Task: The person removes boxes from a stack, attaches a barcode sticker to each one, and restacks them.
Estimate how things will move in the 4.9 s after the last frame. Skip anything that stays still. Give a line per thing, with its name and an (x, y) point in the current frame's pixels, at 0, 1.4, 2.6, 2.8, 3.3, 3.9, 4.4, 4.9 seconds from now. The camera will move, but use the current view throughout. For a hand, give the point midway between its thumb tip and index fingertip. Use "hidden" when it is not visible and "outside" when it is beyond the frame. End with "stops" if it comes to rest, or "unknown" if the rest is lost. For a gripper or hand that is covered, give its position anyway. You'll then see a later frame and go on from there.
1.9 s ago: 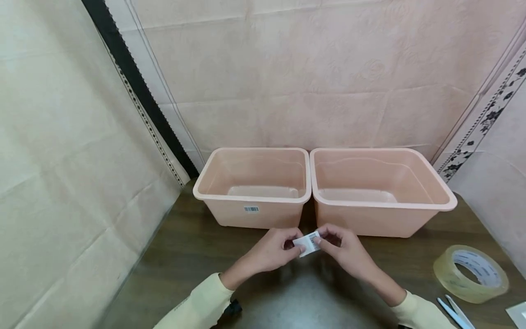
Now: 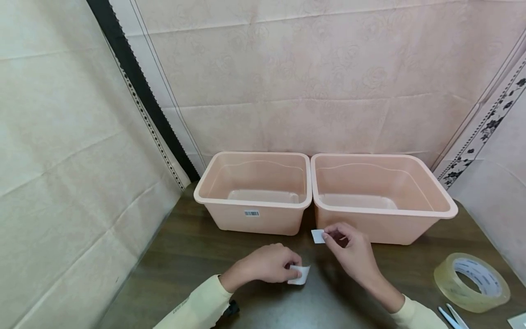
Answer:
barcode sticker: (318, 236) (323, 230) (372, 228) (379, 226) (380, 222) stops
white sticker backing paper: (299, 275) (299, 304) stops
left hand: (298, 275) (317, 236) (366, 236) (374, 234) (375, 232) (380, 228) (376, 230) (375, 226)
right hand: (321, 234) (323, 237) (378, 225) (385, 223) (388, 222) stops

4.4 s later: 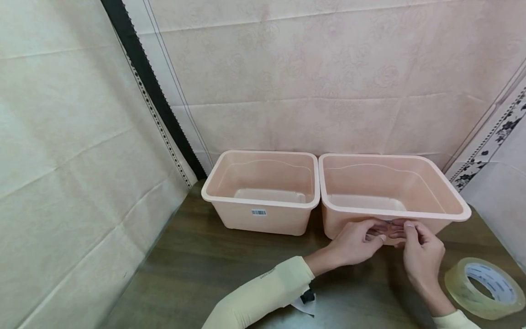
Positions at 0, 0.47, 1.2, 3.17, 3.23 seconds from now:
left hand: (385, 231) (384, 227) (364, 231) (210, 178) (209, 178)
right hand: (401, 221) (399, 222) (421, 225) unknown

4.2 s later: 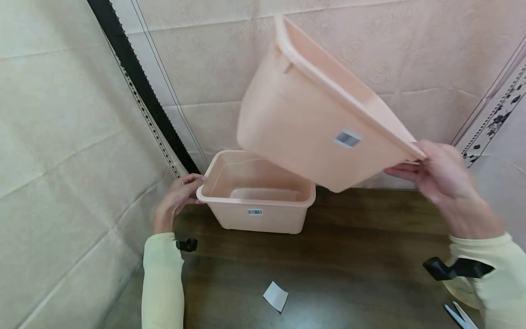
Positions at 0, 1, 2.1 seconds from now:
pink plastic tub: hidden (259, 161) (256, 177)

